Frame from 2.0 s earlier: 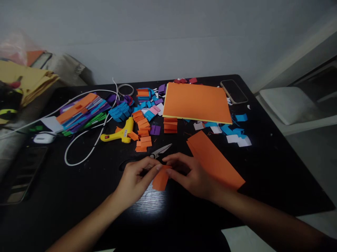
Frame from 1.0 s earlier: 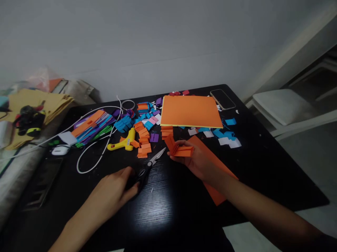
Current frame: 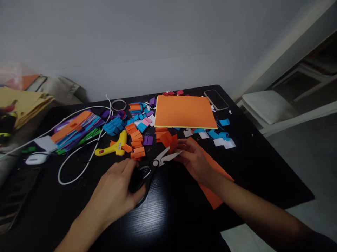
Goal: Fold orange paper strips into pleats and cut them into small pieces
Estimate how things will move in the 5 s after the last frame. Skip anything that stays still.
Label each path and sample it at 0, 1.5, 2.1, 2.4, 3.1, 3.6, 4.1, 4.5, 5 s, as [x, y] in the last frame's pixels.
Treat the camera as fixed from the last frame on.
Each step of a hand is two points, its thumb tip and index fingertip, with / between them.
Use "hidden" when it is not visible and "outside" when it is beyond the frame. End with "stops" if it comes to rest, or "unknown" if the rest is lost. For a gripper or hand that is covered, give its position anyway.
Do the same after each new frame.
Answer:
black-handled scissors: [153, 167] [149, 171] [149, 170] [148, 170] [141, 167] [143, 163] [144, 163] [145, 163] [150, 170]
small pleated orange paper: [170, 142] [168, 149] [167, 148] [167, 149] [168, 147] [174, 149] [168, 144] [172, 140] [164, 152]
right hand: [174, 150]/[176, 143] [177, 156]/[178, 148] [176, 157]/[176, 149] [175, 156]/[177, 149] [173, 155]/[176, 150] [174, 153]/[174, 149] [175, 151]/[174, 139] [176, 146]/[179, 140] [172, 156]/[176, 149]

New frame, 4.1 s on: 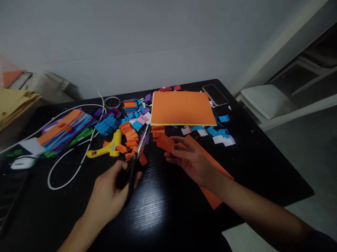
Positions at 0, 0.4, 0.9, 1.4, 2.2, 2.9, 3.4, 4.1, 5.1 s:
black-handled scissors: [141, 164] [142, 163] [149, 171] [152, 171] [152, 171] [151, 171] [141, 164] [149, 166] [145, 190]
small pleated orange paper: [165, 143] [169, 139] [160, 153] [163, 153] [162, 151] [164, 154] [169, 153] [171, 171] [155, 176]
right hand: [172, 151]/[171, 139] [174, 145]/[176, 139] [169, 158]/[173, 149] [170, 160]/[175, 151] [169, 159]/[174, 150] [170, 156]/[174, 151] [169, 155]/[171, 148] [169, 171]/[168, 160] [154, 182]/[157, 177]

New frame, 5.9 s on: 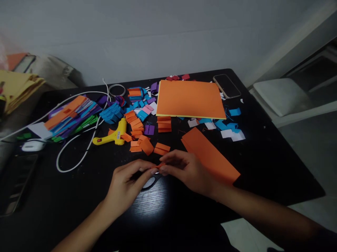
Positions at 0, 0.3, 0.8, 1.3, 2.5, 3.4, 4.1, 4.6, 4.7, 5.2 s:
left hand: [155, 169]/[157, 170] [154, 170]/[157, 172] [155, 168]/[157, 173] [156, 168]/[157, 160] [153, 168]/[157, 166] [159, 168]/[161, 167] [160, 171]/[158, 177] [159, 168]/[158, 174] [160, 169]/[159, 174] [163, 172]/[160, 177]
right hand: [160, 170]/[160, 164] [160, 168]/[160, 167] [160, 170]/[160, 166] [160, 169]/[159, 161] [159, 172]/[160, 162] [161, 164]/[162, 166] [161, 166]/[161, 169] [160, 167]/[160, 168] [161, 167]/[160, 169] [160, 171]/[161, 172]

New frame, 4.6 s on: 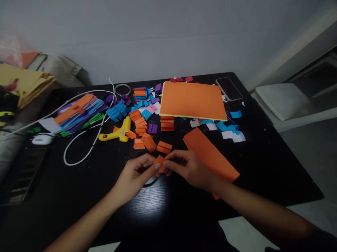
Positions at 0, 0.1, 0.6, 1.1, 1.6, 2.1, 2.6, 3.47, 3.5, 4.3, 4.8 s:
small pleated orange paper: [161, 164] [161, 164] [161, 167] [162, 169] [162, 167] [157, 165] [125, 138] [128, 133] [128, 133] [157, 153] [147, 146]
small orange paper cutting: [149, 143] [149, 143] [149, 143] [149, 143] [149, 143] [149, 143] [150, 139] [183, 142] [183, 142] [158, 151] [148, 143]
left hand: [161, 165]/[160, 171] [162, 165]/[161, 171] [165, 168]/[162, 173] [163, 167]/[158, 170] [159, 164]/[159, 173] [151, 160]/[146, 170] [119, 133]/[120, 144] [124, 133]/[124, 129] [124, 134]/[124, 129] [152, 147]/[153, 149] [143, 144]/[136, 144]
right hand: [162, 164]/[162, 165] [163, 164]/[162, 166] [163, 167]/[163, 169] [163, 171]/[169, 177] [164, 168]/[169, 175] [159, 167]/[165, 171] [156, 141]/[149, 133] [182, 144]/[180, 137] [182, 144]/[180, 135] [162, 150]/[162, 140] [172, 148]/[169, 148]

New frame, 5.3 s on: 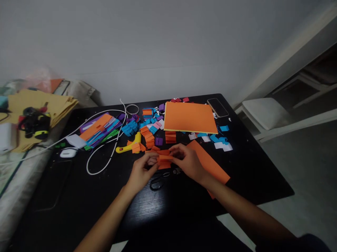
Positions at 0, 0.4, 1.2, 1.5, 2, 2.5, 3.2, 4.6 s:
small orange paper cutting: [165, 155] [165, 158] [166, 160] [161, 160] [162, 163] [163, 160] [161, 158] [161, 161]
stack of pleated orange pieces: [171, 137] [171, 137] [171, 137] [171, 137] [171, 137] [171, 137] [169, 139] [159, 155]
left hand: [159, 163]/[159, 157] [160, 165]/[158, 156] [166, 167]/[161, 160] [163, 163]/[158, 160] [162, 165]/[159, 161] [161, 161]/[157, 159] [158, 159]/[154, 156] [155, 160]/[152, 157]
right hand: [166, 158]/[168, 152] [164, 162]/[167, 154] [166, 161]/[167, 158] [164, 161]/[164, 157] [166, 162]/[167, 159] [174, 145]/[173, 142] [174, 139]/[169, 135] [163, 159]/[164, 151]

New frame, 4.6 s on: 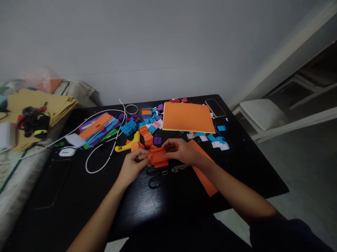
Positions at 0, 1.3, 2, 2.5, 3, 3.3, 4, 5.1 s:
small pleated orange paper: [160, 161] [164, 167] [171, 138] [169, 136] [169, 136] [169, 136] hidden hidden
small orange paper cutting: [160, 160] [164, 167] [171, 138] [169, 136] [169, 136] [169, 136] hidden hidden
small orange paper cutting: [160, 160] [164, 167] [171, 138] [169, 136] [169, 136] [169, 136] hidden hidden
stack of pleated orange pieces: [158, 153] [163, 165] [171, 138] [169, 136] [169, 136] [169, 136] hidden hidden
left hand: [154, 158]/[151, 156] [162, 168]/[153, 165] [160, 159]/[159, 160] [157, 161]/[158, 168] [151, 173]/[153, 176] [154, 168]/[156, 176] [161, 147]/[165, 143] [165, 150]/[162, 135]
right hand: [162, 158]/[162, 150] [166, 165]/[166, 160] [172, 132]/[172, 129] [185, 144]/[182, 144] [195, 161]/[196, 147] [196, 160]/[194, 147] [183, 147]/[180, 134] [161, 133]/[163, 130]

